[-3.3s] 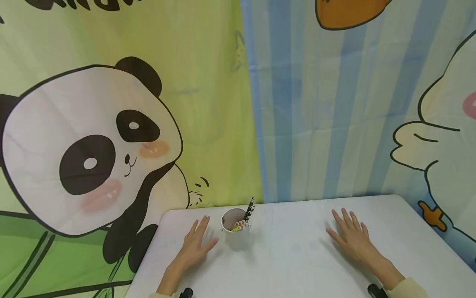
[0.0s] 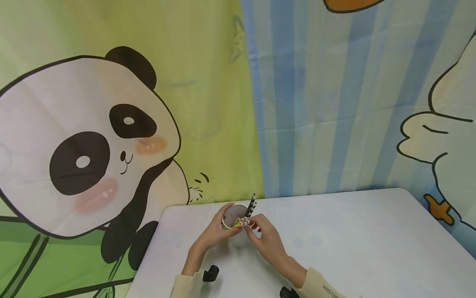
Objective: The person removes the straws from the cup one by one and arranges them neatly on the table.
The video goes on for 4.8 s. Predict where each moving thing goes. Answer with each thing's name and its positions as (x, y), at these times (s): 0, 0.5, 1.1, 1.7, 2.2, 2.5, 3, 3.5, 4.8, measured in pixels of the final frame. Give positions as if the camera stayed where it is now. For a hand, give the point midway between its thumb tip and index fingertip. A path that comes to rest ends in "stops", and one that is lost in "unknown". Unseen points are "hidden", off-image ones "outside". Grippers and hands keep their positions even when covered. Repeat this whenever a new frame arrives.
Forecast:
red and white striped straw: hidden (242, 223) (244, 221) (247, 219) (251, 217) (254, 217) (259, 215) (268, 212) (288, 217)
right hand: (243, 227) (242, 226) (243, 225) (247, 222) (251, 220) (255, 219) (261, 216) (271, 214) (277, 217)

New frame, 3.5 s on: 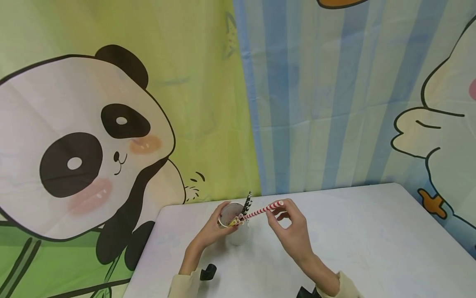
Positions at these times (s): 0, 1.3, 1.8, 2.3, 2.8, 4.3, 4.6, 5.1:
red and white striped straw: (263, 210) (284, 215) (284, 216) stops
right hand: (266, 212) (273, 215) (270, 214) (270, 216) (273, 221) (271, 218) (266, 221) (249, 228)

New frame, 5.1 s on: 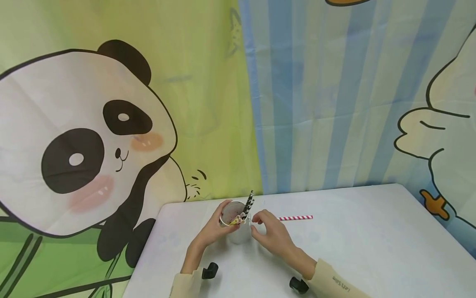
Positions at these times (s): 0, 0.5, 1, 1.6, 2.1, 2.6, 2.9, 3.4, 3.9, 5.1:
orange and white striped straw: hidden hidden (238, 219) (239, 219) (241, 217) (244, 215) (245, 214) (248, 212) (257, 206) (275, 231)
right hand: (251, 226) (242, 226) (241, 225) (242, 222) (244, 220) (246, 218) (248, 215) (252, 212) (256, 210) (259, 232)

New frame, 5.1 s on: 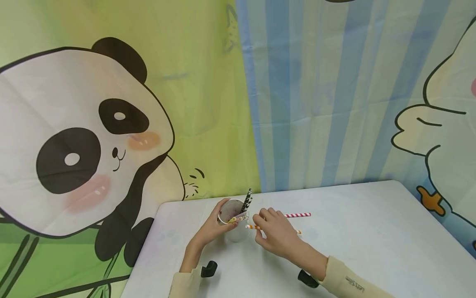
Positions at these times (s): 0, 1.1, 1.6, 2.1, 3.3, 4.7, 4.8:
orange and white striped straw: (273, 229) (283, 221) stops
right hand: (257, 230) (265, 222) (268, 224) (268, 224) (265, 223) (244, 219) (244, 219)

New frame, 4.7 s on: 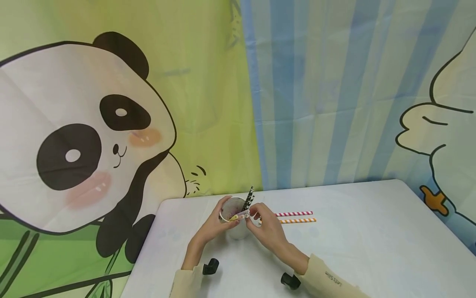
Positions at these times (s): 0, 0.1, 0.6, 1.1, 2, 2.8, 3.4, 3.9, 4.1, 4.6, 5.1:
light purple straw: (241, 214) (241, 214) (241, 215) (241, 214) (247, 210) (254, 207) (260, 207) (269, 207) (272, 207) (276, 222) (280, 229)
right hand: (246, 218) (246, 217) (244, 217) (243, 217) (250, 212) (258, 208) (266, 208) (271, 207) (270, 210) (268, 220) (266, 231)

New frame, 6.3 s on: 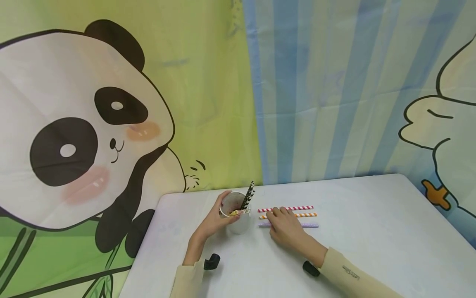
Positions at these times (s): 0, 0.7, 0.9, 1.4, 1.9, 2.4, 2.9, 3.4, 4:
right hand: (272, 225) (272, 223) (272, 224) (271, 225) (266, 224) (258, 221) (245, 215) (240, 216) (241, 214)

